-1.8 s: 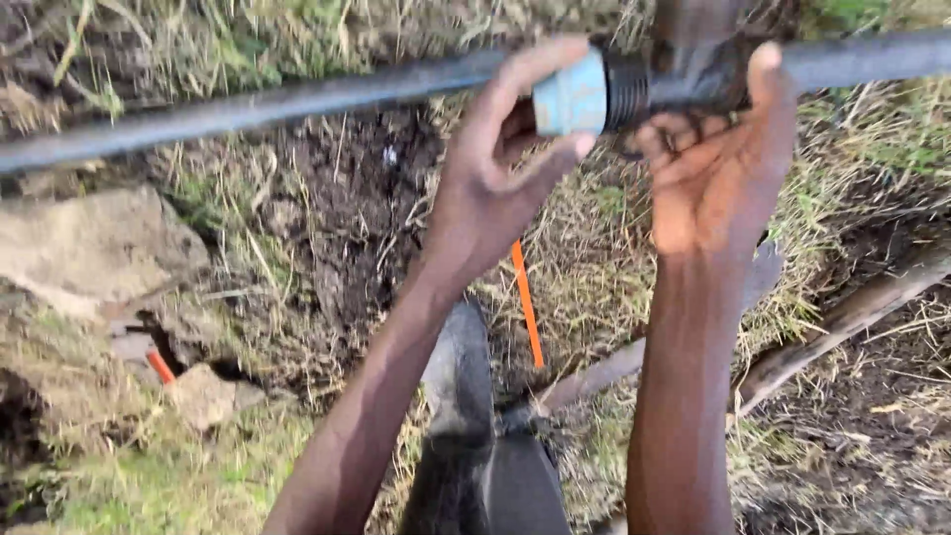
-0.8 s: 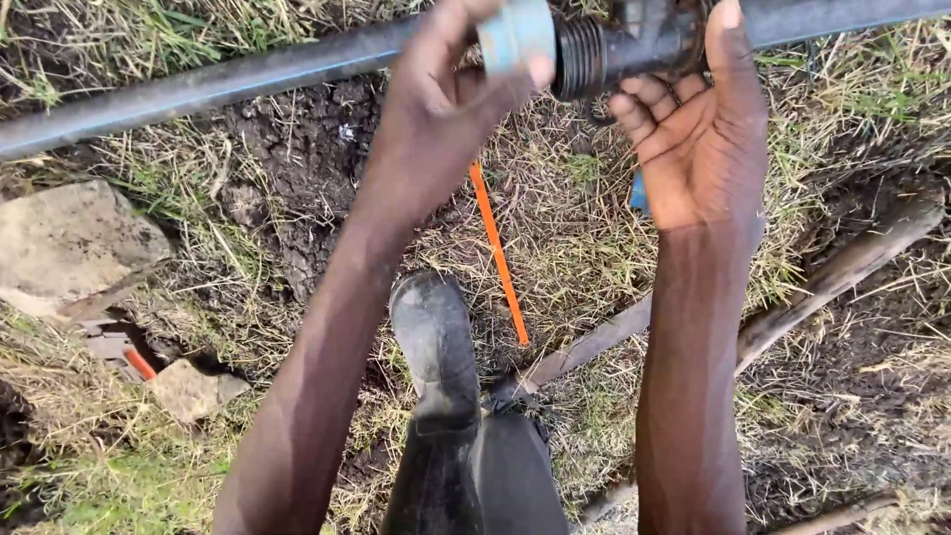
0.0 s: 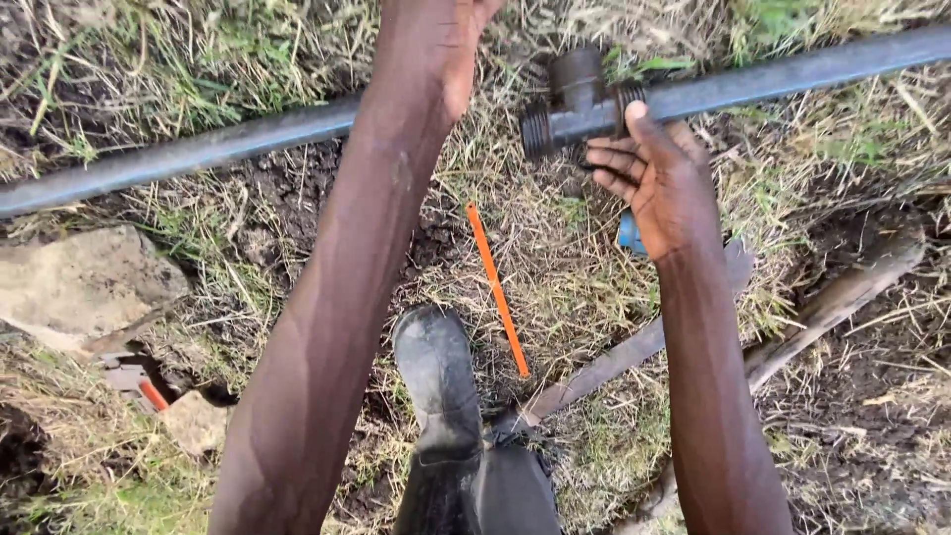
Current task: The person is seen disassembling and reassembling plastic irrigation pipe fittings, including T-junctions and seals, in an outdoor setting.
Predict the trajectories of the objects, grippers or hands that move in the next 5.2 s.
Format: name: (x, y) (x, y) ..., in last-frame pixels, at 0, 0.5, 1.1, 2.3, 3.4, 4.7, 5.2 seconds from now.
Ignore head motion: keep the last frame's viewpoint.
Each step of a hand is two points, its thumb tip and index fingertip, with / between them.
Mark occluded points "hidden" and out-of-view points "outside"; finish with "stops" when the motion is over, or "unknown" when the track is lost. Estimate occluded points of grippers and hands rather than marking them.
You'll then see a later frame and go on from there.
blue compression nut with rust stains: (630, 233) (630, 233) (630, 233) (514, 171) (467, 177) (499, 275) (497, 280)
black T-junction fitting with attached pipe: (582, 119) (587, 132) (578, 132) (592, 147) (587, 148) (565, 125) (565, 125)
pale orange split grip ring: hidden hidden hidden hidden hidden (656, 248) (576, 263)
left hand: outside outside (508, 224)/(505, 188) (512, 200)/(502, 131) (447, 190)/(455, 142) (465, 266)/(507, 244) (459, 262)/(506, 245)
right hand: (637, 114)/(630, 114) (635, 129)/(630, 125) (673, 225)/(695, 231) (673, 134)/(654, 129) (678, 127)/(683, 112) (646, 258)/(674, 246) (600, 277)/(585, 238)

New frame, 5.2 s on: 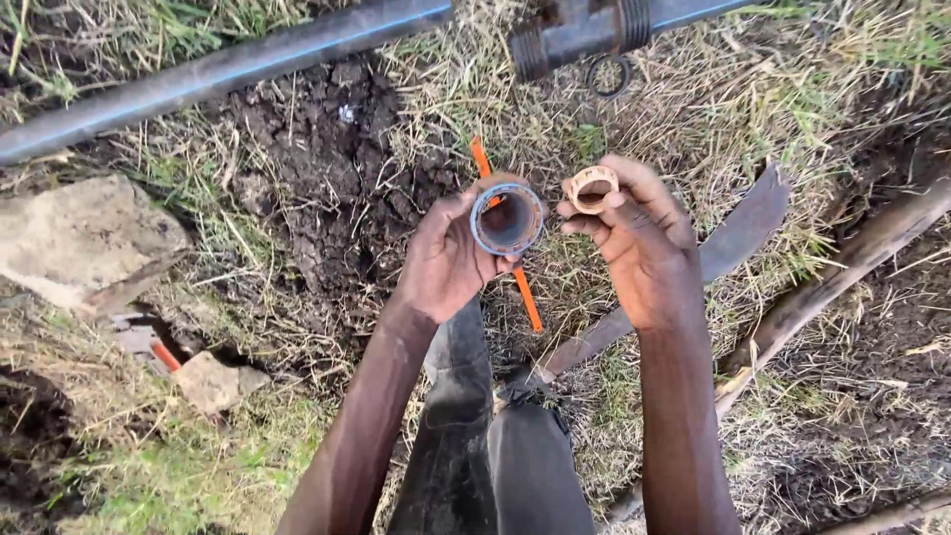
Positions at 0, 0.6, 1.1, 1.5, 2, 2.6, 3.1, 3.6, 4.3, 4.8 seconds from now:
blue compression nut with rust stains: (507, 218) (524, 209) (522, 208) (520, 205) (513, 201) (508, 197) (513, 193) (485, 175) (469, 160) (430, 168)
pale orange split grip ring: (593, 189) (538, 201) (512, 205) (508, 200) (503, 194) (502, 193) (509, 185) (486, 170) hidden hidden
black rubber seal ring: (606, 74) (606, 74) (606, 74) (606, 74) (606, 74) (606, 74) (606, 74) (606, 74) (530, 147) (467, 113)
left hand: (465, 196)/(516, 179) (491, 183)/(531, 168) (484, 185)/(525, 167) (508, 204)/(526, 157) (475, 191)/(500, 177) (466, 188)/(490, 169) (470, 183)/(493, 170) (471, 173)/(475, 147) (460, 171)/(456, 140) (410, 159)/(447, 125)
right hand: (620, 201)/(602, 161) (547, 226)/(550, 192) (548, 230)/(541, 208) (537, 224)/(544, 222) (528, 207)/(535, 228) (514, 188)/(539, 161) (507, 190)/(525, 162) (587, 83)/(620, 70) (561, 153)/(574, 136) (514, 112)/(521, 95)

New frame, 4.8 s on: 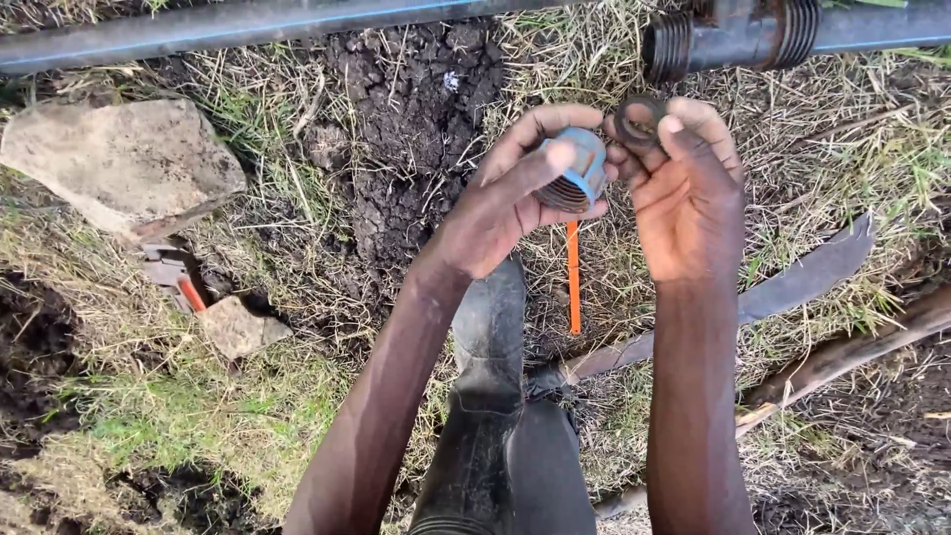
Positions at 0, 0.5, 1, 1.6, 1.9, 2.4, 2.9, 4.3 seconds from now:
blue compression nut with rust stains: (571, 169) (583, 150) (567, 135) (622, 168) (626, 175) (621, 153) (572, 182) (556, 118)
black T-junction fitting with attached pipe: (730, 36) (730, 36) (786, 28) (837, 76) (847, 81) (846, 69) (804, 107) (737, 50)
black rubber seal ring: (640, 122) (628, 106) (647, 107) (681, 109) hidden hidden hidden (622, 88)
left hand: (564, 159)/(592, 124) (619, 111)/(618, 115) (604, 109)/(609, 112) (687, 159)/(683, 128) (689, 164)/(702, 119) (690, 145)/(707, 112) (625, 166)/(632, 97) (606, 98)/(607, 69)
right hand: (666, 124)/(675, 105) (625, 140)/(693, 83) outside (894, 83)/(844, 42) (914, 82)/(857, 42) (906, 71)/(850, 22) (860, 122)/(826, 65) (794, 62)/(777, 34)

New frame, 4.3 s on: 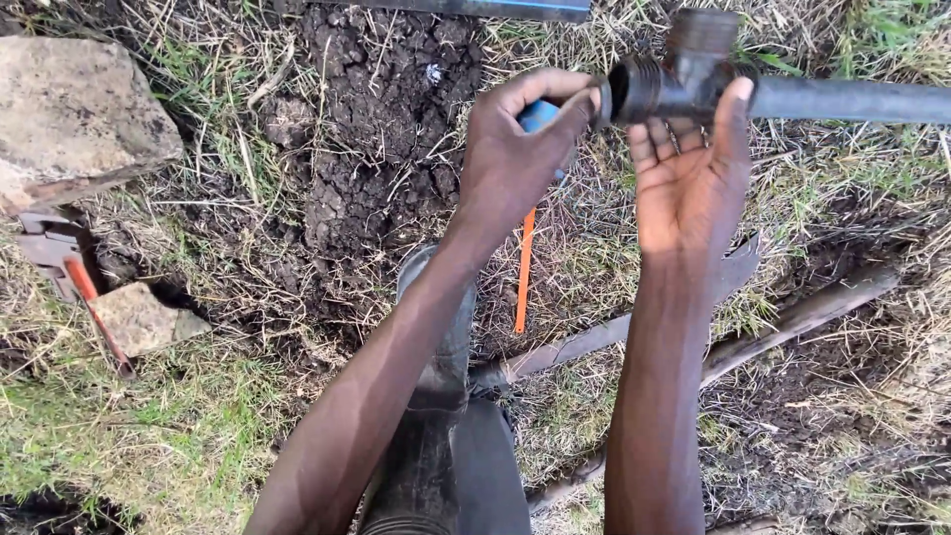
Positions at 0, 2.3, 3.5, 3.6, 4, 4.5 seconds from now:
blue compression nut with rust stains: (541, 122) (638, 0) (556, 16) (550, 17) (556, 6) (544, 13)
black T-junction fitting with attached pipe: (687, 86) (649, 85) stops
black pipe with blue stripe and cut end: (461, 3) hidden hidden outside outside outside
pale orange split grip ring: (523, 181) (523, 181) (529, 180) (530, 182) (637, 85) (629, 8)
right hand: (740, 99)/(718, 78) (652, 4)/outside (516, 208)/(529, 189) (518, 206)/(528, 191) (622, 103)/(630, 103) (630, 32)/(623, 20)

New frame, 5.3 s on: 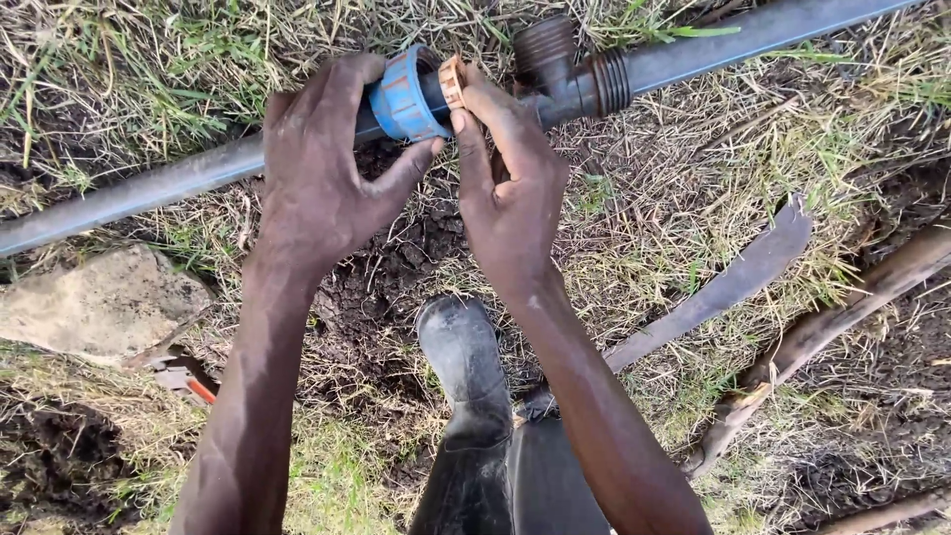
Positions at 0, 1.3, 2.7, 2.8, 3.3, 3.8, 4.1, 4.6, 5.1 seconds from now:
blue compression nut with rust stains: (407, 95) (484, 81) (536, 269) (530, 270) (506, 261) (498, 258) (494, 254) (492, 249) (501, 293)
black pipe with blue stripe and cut end: (230, 162) (235, 138) (228, 148) stops
pale orange split grip ring: (453, 83) (568, 214) (548, 299) (540, 298) (512, 288) (501, 279) (499, 277) (505, 290) (509, 300)
left hand: (437, 145)/(388, 77) (496, 117)/(460, 12) (529, 307)/(538, 222) (523, 304)/(531, 221) (502, 277)/(513, 215) (497, 293)/(482, 203) (490, 266)/(496, 209) (487, 266)/(497, 211) (503, 291)/(511, 254)
right hand: (462, 125)/(469, 84) (555, 197)/(593, 176) (541, 285)/(554, 253) (539, 280)/(550, 250) (523, 268)/(524, 237) (508, 261)/(519, 244) (508, 257)/(521, 262) (495, 255)/(517, 267) (676, 155)/(663, 161)

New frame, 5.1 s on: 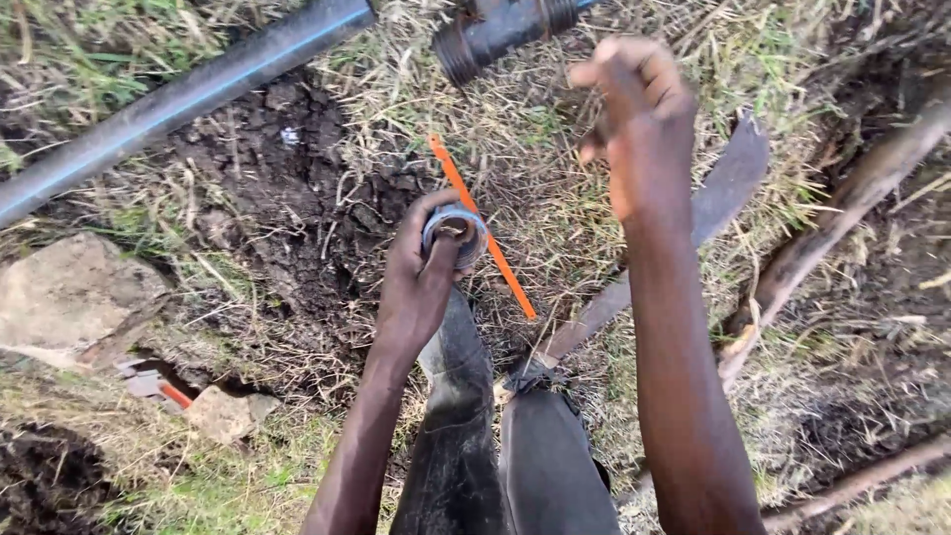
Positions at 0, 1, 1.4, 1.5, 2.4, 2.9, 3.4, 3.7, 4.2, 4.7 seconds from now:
blue compression nut with rust stains: (453, 236) (490, 279) (495, 285) (496, 283) (499, 290) (499, 288) (488, 283) (466, 264) (546, 163) (460, 156)
black T-junction fitting with attached pipe: (502, 25) (502, 25) (502, 25) (502, 25) outside outside outside outside outside hidden
pale orange split grip ring: (453, 232) hidden hidden hidden hidden hidden hidden hidden (550, 157) (462, 151)
machete: (624, 290) (666, 267) (727, 267) (757, 234) (735, 218) (735, 218) (735, 218) (735, 218) (738, 219) (751, 210)
left hand: (452, 231)/(461, 198) (483, 285)/(496, 248) (486, 285)/(499, 260) (488, 288)/(497, 254) (496, 291)/(500, 257) (492, 292)/(500, 257) (482, 277)/(488, 246) (462, 270)/(467, 227) (549, 156)/(555, 95) (458, 153)/(447, 99)
right hand: (600, 56)/(594, 72) (616, 276)/(669, 279) (683, 259)/(756, 244) (721, 228)/(786, 218) outside outside outside (693, 235)/(736, 225) (605, 285)/(653, 291) (625, 283)/(682, 287)

